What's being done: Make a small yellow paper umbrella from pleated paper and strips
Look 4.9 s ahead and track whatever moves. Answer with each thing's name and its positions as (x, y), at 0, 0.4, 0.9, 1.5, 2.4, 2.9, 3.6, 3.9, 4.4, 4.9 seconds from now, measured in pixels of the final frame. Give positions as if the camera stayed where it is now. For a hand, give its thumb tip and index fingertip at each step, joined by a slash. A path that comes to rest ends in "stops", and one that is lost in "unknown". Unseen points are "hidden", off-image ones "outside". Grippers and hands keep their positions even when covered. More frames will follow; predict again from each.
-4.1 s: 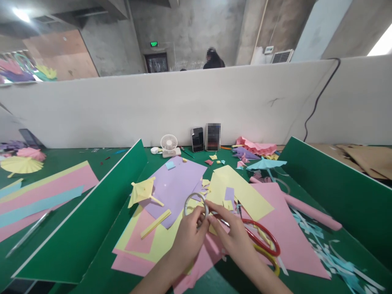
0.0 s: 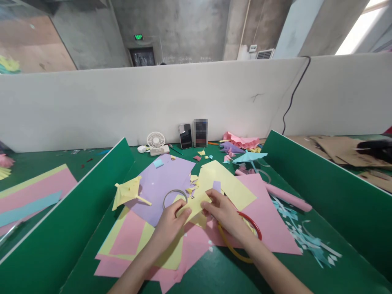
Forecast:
yellow paper strip: (194, 205) (190, 205) (191, 204) (189, 204) (192, 205) (197, 217) (202, 228) (203, 232) (174, 192) (199, 198)
left hand: (192, 208)/(188, 218) (180, 196)/(180, 203) (180, 195)/(179, 199) (171, 191)/(180, 191) (184, 198)/(183, 209) (188, 203)/(187, 215) (194, 208)/(192, 222) (193, 208)/(189, 222) (162, 187)/(162, 198) (181, 198)/(183, 205)
right hand: (201, 200)/(204, 202) (199, 202)/(203, 206) (202, 198)/(207, 202) (201, 204)/(200, 204) (203, 200)/(206, 211) (194, 209)/(198, 220) (194, 208)/(194, 214) (196, 208)/(195, 215) (200, 203)/(198, 206) (208, 200)/(214, 208)

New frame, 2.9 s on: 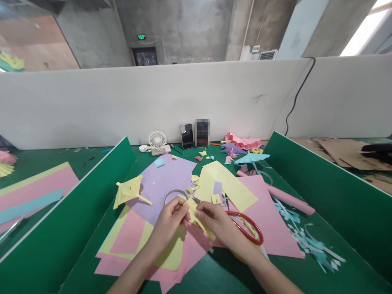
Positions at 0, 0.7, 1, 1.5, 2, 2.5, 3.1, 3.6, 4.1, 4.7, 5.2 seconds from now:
yellow paper strip: (198, 218) (203, 229) (204, 233) (175, 192) (200, 199) (204, 214) (179, 187) (178, 169) (179, 153) (180, 155) (185, 159)
scissors with red and yellow handles: (232, 221) (232, 221) (232, 221) (232, 221) (232, 221) (232, 221) (226, 221) (224, 219) (212, 198) (210, 207) (214, 207)
left hand: (189, 203)/(188, 216) (195, 209)/(193, 223) (194, 209)/(189, 223) (163, 187)/(163, 198) (182, 198)/(184, 205) (198, 219)/(196, 229) (183, 197)/(181, 209) (186, 182)/(182, 192) (186, 165)/(185, 173) (187, 168)/(184, 178) (192, 171)/(188, 182)
right hand: (195, 209)/(199, 221) (195, 209)/(195, 214) (197, 209)/(196, 216) (201, 204)/(199, 207) (209, 201)/(215, 209) (209, 197)/(217, 209) (237, 227)/(233, 219) (230, 226)/(230, 222) (213, 208)/(209, 202) (206, 239)/(202, 211) (206, 228)/(207, 213)

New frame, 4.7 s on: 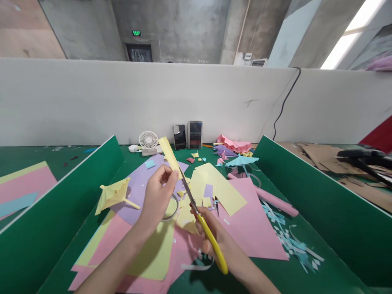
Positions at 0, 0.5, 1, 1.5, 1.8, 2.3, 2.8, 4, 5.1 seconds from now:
yellow paper strip: (170, 158) (175, 161) (176, 161) (176, 161) (177, 161) (175, 163) (180, 164) (181, 167) (184, 174)
left hand: (177, 171)/(174, 182) (183, 175)/(178, 186) (183, 176)/(178, 187) (184, 175)/(178, 186) (184, 177)/(178, 188) (179, 172)/(175, 186) (183, 175)/(178, 189) (184, 176)/(181, 191) (185, 177)/(177, 193)
right hand: (194, 247)/(191, 216) (195, 235)/(196, 218) (195, 234)/(198, 219) (196, 230)/(200, 218) (200, 228)/(200, 220) (198, 232)/(198, 221) (195, 233)/(196, 219) (205, 233)/(201, 222) (194, 234)/(199, 222)

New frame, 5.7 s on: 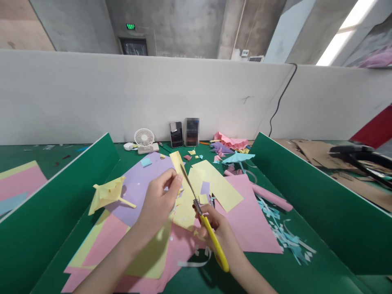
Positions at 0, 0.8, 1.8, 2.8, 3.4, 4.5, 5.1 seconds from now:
yellow paper strip: (180, 171) (182, 179) (186, 186) (190, 196) (192, 198) (184, 189) (176, 199)
left hand: (181, 175)/(174, 190) (178, 174)/(170, 190) (182, 178)/(176, 193) (182, 177)/(173, 192) (183, 180)/(173, 194) (179, 171)/(179, 175) (188, 175)/(187, 182)
right hand: (196, 230)/(198, 221) (194, 234)/(195, 224) (197, 230)/(196, 223) (191, 235)/(196, 223) (197, 230)/(199, 224) (208, 215)/(210, 217) (208, 215)/(206, 211)

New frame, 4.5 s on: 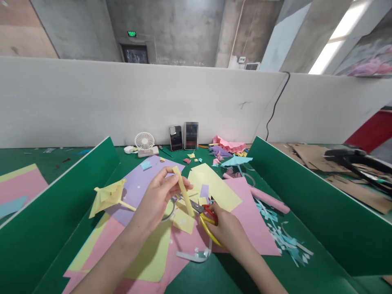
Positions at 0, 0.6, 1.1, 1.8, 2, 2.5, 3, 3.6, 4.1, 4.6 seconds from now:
yellow paper strip: (184, 191) (177, 200) (203, 211) (198, 214) (197, 213) hidden hidden hidden (194, 203) (205, 203)
left hand: (180, 173)/(180, 178) (188, 178)/(187, 184) (205, 208)/(205, 216) (202, 215)/(200, 227) (194, 208)/(192, 222) (198, 212)/(196, 224) (199, 212)/(201, 220) (195, 208)/(197, 208) (186, 197)/(187, 206) (194, 201)/(194, 209)
right hand: (207, 217)/(209, 219) (207, 217)/(205, 213) (214, 203)/(214, 211) (207, 217)/(203, 220) (211, 216)/(211, 220) (203, 214)/(199, 217) (205, 214)/(200, 218) (207, 214)/(204, 218) (218, 207)/(217, 212) (215, 203)/(217, 212)

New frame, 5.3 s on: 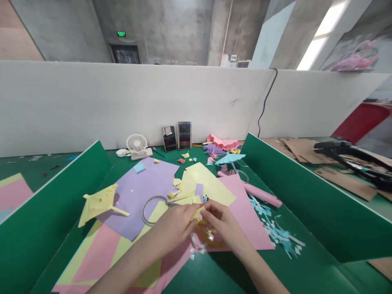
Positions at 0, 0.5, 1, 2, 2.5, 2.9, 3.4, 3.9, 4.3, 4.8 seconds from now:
yellow paper strip: (198, 213) (199, 214) (191, 227) (199, 242) (204, 239) (198, 231) (198, 233) (200, 231) (201, 229) (201, 226)
left hand: (199, 219)/(204, 212) (201, 215)/(203, 214) (195, 210)/(195, 222) (196, 211)/(195, 222) (198, 210)/(196, 220) stops

